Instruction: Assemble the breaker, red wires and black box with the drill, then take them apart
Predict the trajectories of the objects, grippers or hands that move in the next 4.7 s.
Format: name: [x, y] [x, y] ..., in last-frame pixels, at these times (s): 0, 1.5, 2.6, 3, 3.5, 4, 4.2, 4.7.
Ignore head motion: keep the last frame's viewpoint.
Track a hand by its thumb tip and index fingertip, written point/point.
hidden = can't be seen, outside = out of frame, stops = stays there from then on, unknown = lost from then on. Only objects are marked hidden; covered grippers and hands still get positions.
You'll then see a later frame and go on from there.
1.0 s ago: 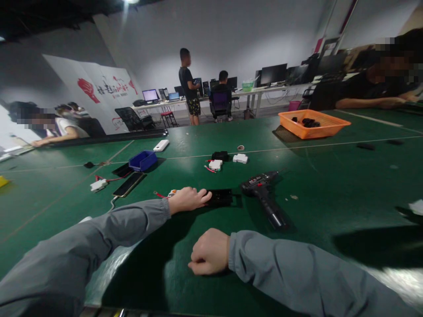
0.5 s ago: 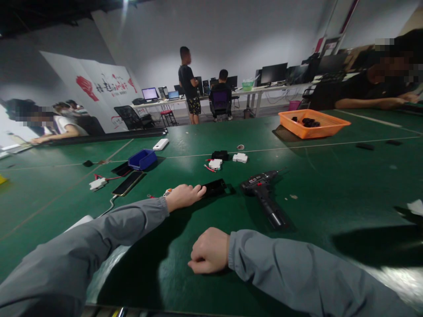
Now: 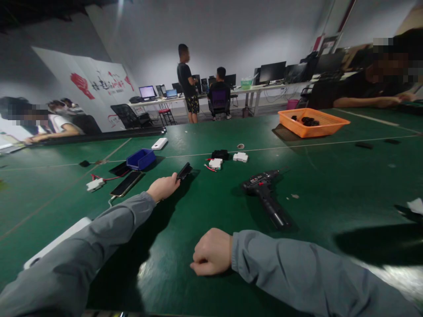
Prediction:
black plastic box: [184, 172] [161, 168] [165, 168] stops
black cordless drill: [264, 191] [266, 181] [272, 174] stops
short red wire with ring terminal: [210, 168] [210, 168] [209, 170] [197, 196] [190, 228] stops
left hand: [180, 181]/[175, 180] [162, 178]/[160, 166] [162, 176]/[163, 165] [160, 174]/[160, 166] [162, 175]/[161, 165] [163, 177]/[166, 165] stops
right hand: [193, 269]/[206, 266] [265, 191]/[267, 178] [210, 175]/[208, 171] [203, 205]/[199, 202] [196, 234]/[188, 221] [213, 171]/[214, 161] [213, 174]/[214, 164] [215, 173]/[214, 165]

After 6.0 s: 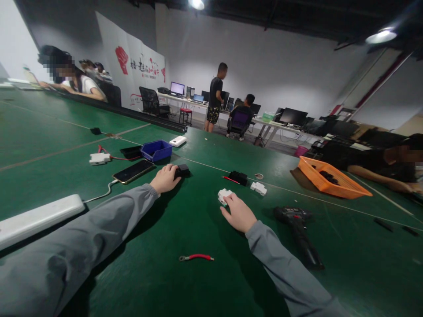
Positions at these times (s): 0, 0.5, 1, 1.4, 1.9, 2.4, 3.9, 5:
black plastic box: [182, 171] [180, 171] [180, 172] [178, 175] [179, 177] [179, 175] [179, 176] [173, 181]
black plastic box: [238, 178] [238, 178] [238, 178] [238, 178] [238, 178] [238, 178] [234, 187] [234, 241]
white circuit breaker: [225, 196] [216, 219] [206, 280] stops
short red wire with ring terminal: [229, 179] [229, 179] [228, 178] [229, 179] [229, 180] [230, 181] [212, 253] [212, 253]
left hand: [180, 177]/[179, 168] [176, 178]/[180, 166] [172, 178]/[180, 165] [172, 179]/[181, 169] [183, 180]/[182, 171] [184, 177]/[180, 173] [183, 178]/[180, 175] [179, 185]/[177, 177]
right hand: [223, 206]/[223, 202] [216, 212]/[216, 207] [231, 184]/[232, 180] [234, 186]/[235, 181] [235, 185]/[236, 183] [236, 186]/[237, 186] [234, 193]/[235, 183] [246, 240]/[245, 223]

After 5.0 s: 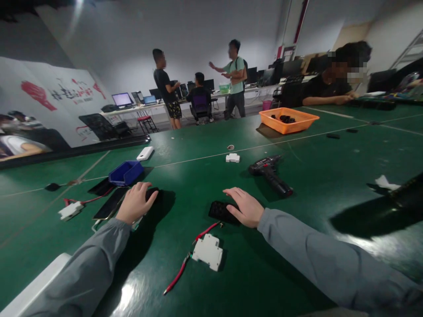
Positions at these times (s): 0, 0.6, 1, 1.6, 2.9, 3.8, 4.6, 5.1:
black plastic box: [151, 193] [209, 156] stops
black plastic box: [223, 211] [224, 212] [224, 213] [224, 212] [223, 212] [229, 189] stops
white circuit breaker: [208, 251] [208, 251] [208, 251] [208, 251] [208, 251] [208, 251] [208, 251] [212, 240]
short red wire with ring terminal: [178, 275] [178, 275] [178, 275] [178, 275] [178, 275] [181, 270] [194, 229] [193, 224]
short red wire with ring terminal: [208, 230] [208, 230] [208, 230] [208, 230] [208, 230] [208, 229] [213, 207] [208, 206]
white circuit breaker: [137, 222] [139, 216] [142, 218] [147, 212] [205, 165] stops
left hand: [157, 193]/[153, 187] [134, 230]/[145, 211] [136, 228]/[149, 209] [146, 206]/[145, 192] [197, 203]/[201, 190] [195, 262]/[205, 223] [189, 231]/[193, 229] [190, 222]/[191, 224]
right hand: [227, 206]/[223, 193] [228, 199]/[224, 193] [228, 199]/[224, 194] [228, 199]/[222, 194] [226, 225]/[217, 205] [222, 225]/[218, 222] [225, 209]/[226, 206] [219, 257]/[212, 229]

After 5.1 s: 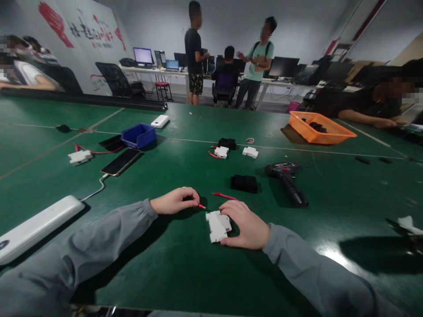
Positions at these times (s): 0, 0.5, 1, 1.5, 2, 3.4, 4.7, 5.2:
white circuit breaker: [218, 226] [223, 205] [222, 202] [223, 207] [225, 207] [226, 205] [223, 211] [222, 211]
short red wire with ring terminal: [199, 205] [199, 199] [201, 193] [201, 198] [202, 198] [205, 204] stops
left hand: [200, 203]/[199, 205] [199, 201]/[200, 200] [199, 195]/[200, 200] [201, 196]/[199, 201] [201, 198]/[199, 203] [202, 207]/[204, 205] stops
right hand: [222, 244]/[220, 216] [228, 220]/[228, 200] [234, 211]/[227, 199] [234, 211]/[226, 198] [230, 212]/[226, 198] [230, 206]/[227, 199] [228, 214]/[223, 204] [227, 215]/[223, 204]

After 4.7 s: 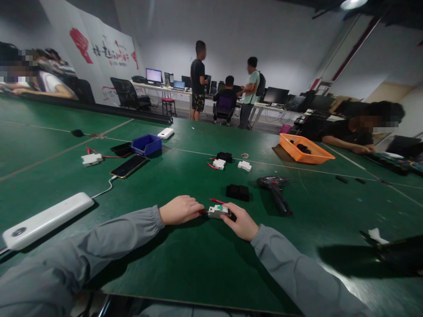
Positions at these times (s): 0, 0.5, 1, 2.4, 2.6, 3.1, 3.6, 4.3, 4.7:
black cordless drill: [274, 189] [274, 189] [274, 189] [274, 189] [274, 189] [273, 186] [273, 188] [275, 199] [270, 187]
white circuit breaker: [219, 211] [219, 212] [218, 212] [215, 216] [215, 214] [216, 216] [216, 215] [217, 217] [207, 199]
left hand: [201, 214]/[202, 211] [200, 212]/[202, 210] [203, 212]/[203, 212] [201, 215]/[202, 215] [200, 214]/[203, 214] [203, 216]/[206, 206] [204, 217]/[206, 210] [206, 218]/[208, 213] [196, 200]/[199, 198]
right hand: [223, 216]/[219, 208] [222, 217]/[219, 208] [222, 216]/[220, 208] [219, 220]/[217, 211] [219, 219]/[216, 209] [271, 191]/[271, 186] [271, 196]/[280, 192] [268, 203]/[272, 204] [271, 192]/[266, 192]

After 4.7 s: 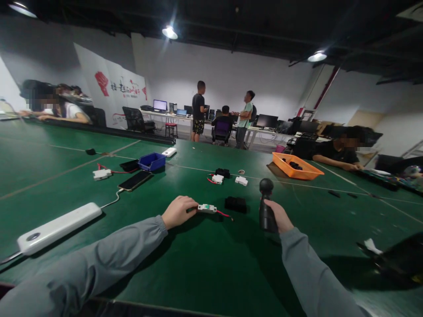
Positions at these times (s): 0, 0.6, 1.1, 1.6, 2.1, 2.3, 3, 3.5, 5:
black cordless drill: [266, 199] [239, 227] [234, 233] [261, 208] [292, 199] [270, 203] [268, 219] [267, 222] [273, 224]
white circuit breaker: [207, 209] [199, 196] [202, 199] [204, 203] [210, 213] stops
left hand: [197, 209]/[200, 208] [192, 199]/[192, 199] [194, 202]/[195, 201] [195, 205]/[196, 202] [198, 213]/[201, 211] stops
right hand: [265, 200]/[261, 202] [235, 238]/[224, 231] [226, 243]/[221, 239] [254, 212]/[248, 206] [281, 207]/[285, 194] [277, 211]/[277, 197] [270, 220]/[265, 212] [269, 226]/[265, 218] [230, 217]/[231, 218]

